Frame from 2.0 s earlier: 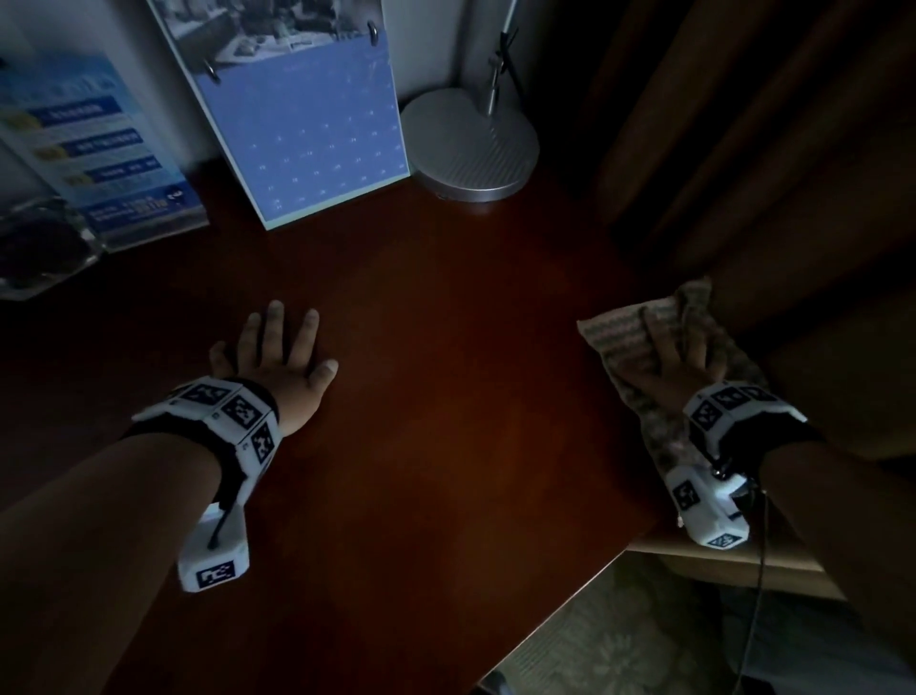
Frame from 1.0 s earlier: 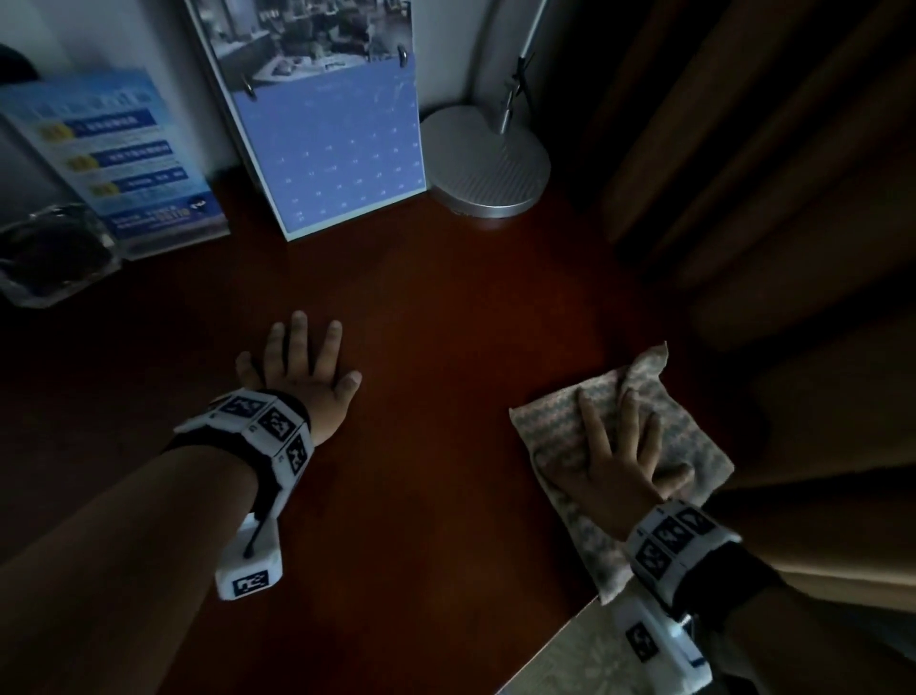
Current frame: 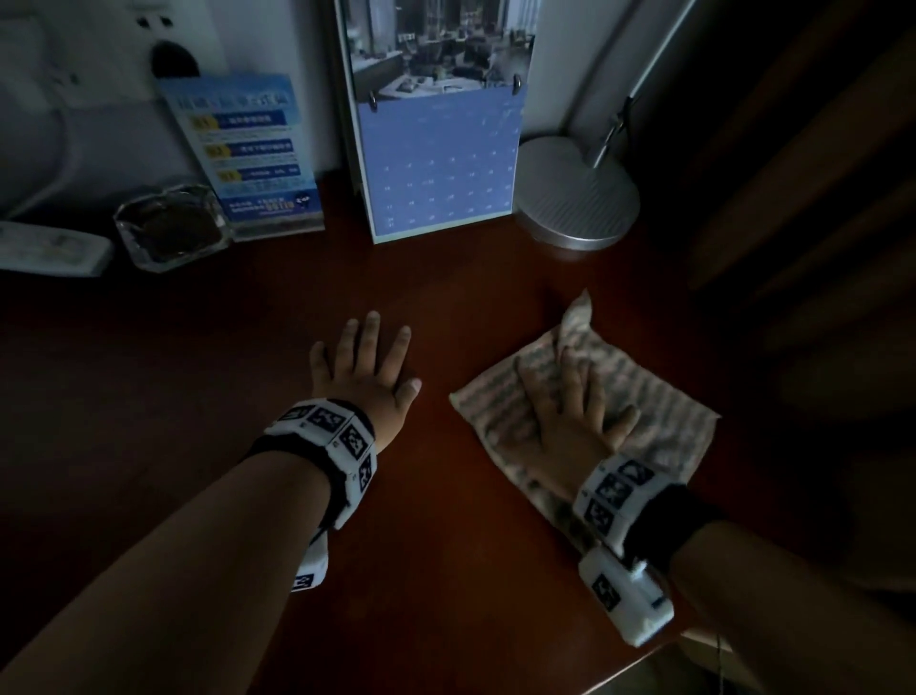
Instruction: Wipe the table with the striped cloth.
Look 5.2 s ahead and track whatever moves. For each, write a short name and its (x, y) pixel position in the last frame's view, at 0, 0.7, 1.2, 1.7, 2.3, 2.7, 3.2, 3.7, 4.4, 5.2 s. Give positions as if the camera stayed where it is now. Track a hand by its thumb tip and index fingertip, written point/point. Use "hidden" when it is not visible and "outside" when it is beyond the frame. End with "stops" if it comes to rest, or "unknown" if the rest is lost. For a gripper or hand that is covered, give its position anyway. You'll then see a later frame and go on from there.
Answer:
striped cloth: (584, 423) (520, 412) (410, 402) (366, 347) (219, 397) (238, 406) (85, 471) (177, 493) outside outside
left hand: (414, 373)/(401, 325) (320, 470)/(301, 396) (242, 548)/(199, 459) (248, 544)/(202, 464) (240, 530)/(210, 458) (288, 408)/(288, 356) (232, 473)/(171, 389) (299, 548)/(265, 433) outside outside
right hand: (485, 434)/(518, 363) (428, 438)/(453, 366) (310, 452)/(335, 367) (253, 384)/(296, 323) (182, 443)/(173, 379) (364, 448)/(367, 380) (351, 482)/(378, 393) (347, 490)/(381, 396) (343, 494)/(385, 397) (49, 612)/(81, 483)

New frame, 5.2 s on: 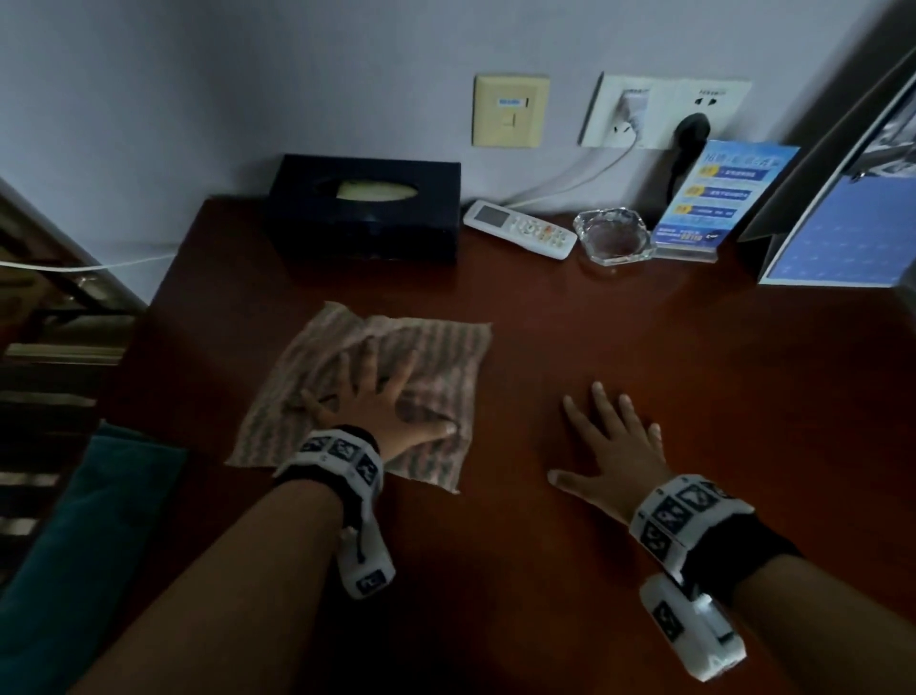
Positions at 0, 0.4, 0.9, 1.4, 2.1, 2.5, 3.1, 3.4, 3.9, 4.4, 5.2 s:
striped cloth: (372, 397) (274, 348) (353, 348) (370, 444) (389, 565) (423, 538) (539, 514) (608, 524) (636, 519) (818, 529) (753, 638)
left hand: (457, 428)/(410, 355) (365, 367)/(299, 312) (443, 387)/(390, 304) (449, 534)/(432, 407) (492, 688)/(464, 514) (502, 636)/(486, 490) (659, 602)/(609, 480) (710, 605)/(679, 502) (538, 473)/(537, 420) (641, 541)/(600, 441) (649, 541)/(599, 446)
right hand: (546, 471)/(567, 393) (545, 476)/(565, 392) (544, 476)/(564, 393) (544, 476)/(565, 395) (546, 476)/(565, 396) (546, 476)/(565, 394) (604, 455)/(595, 397) (630, 475)/(618, 417) (548, 559)/(553, 481) (721, 523)/(742, 464) outside/(648, 611)

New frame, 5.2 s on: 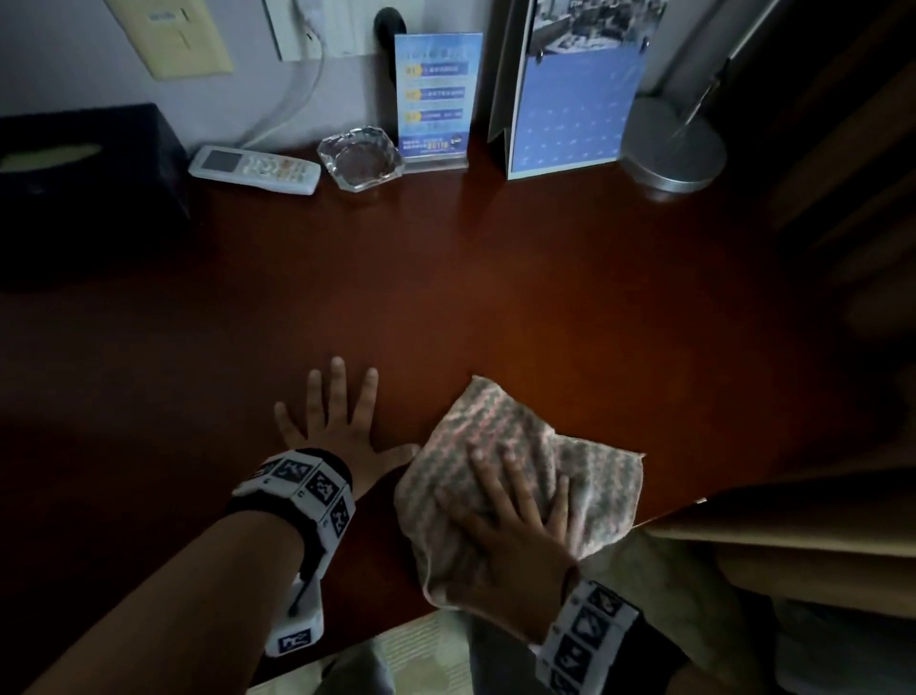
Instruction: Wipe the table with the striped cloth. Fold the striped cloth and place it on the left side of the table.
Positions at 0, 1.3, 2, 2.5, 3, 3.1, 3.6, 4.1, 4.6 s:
striped cloth: (512, 490) (444, 332) (401, 486) (96, 511) outside outside outside outside outside
left hand: (420, 443)/(371, 372) (396, 439)/(362, 368) (331, 458)/(332, 460) outside outside outside outside outside outside
right hand: (426, 595)/(435, 501) (363, 361)/(368, 317) (317, 482)/(328, 421) (202, 435)/(182, 408) outside outside outside outside outside

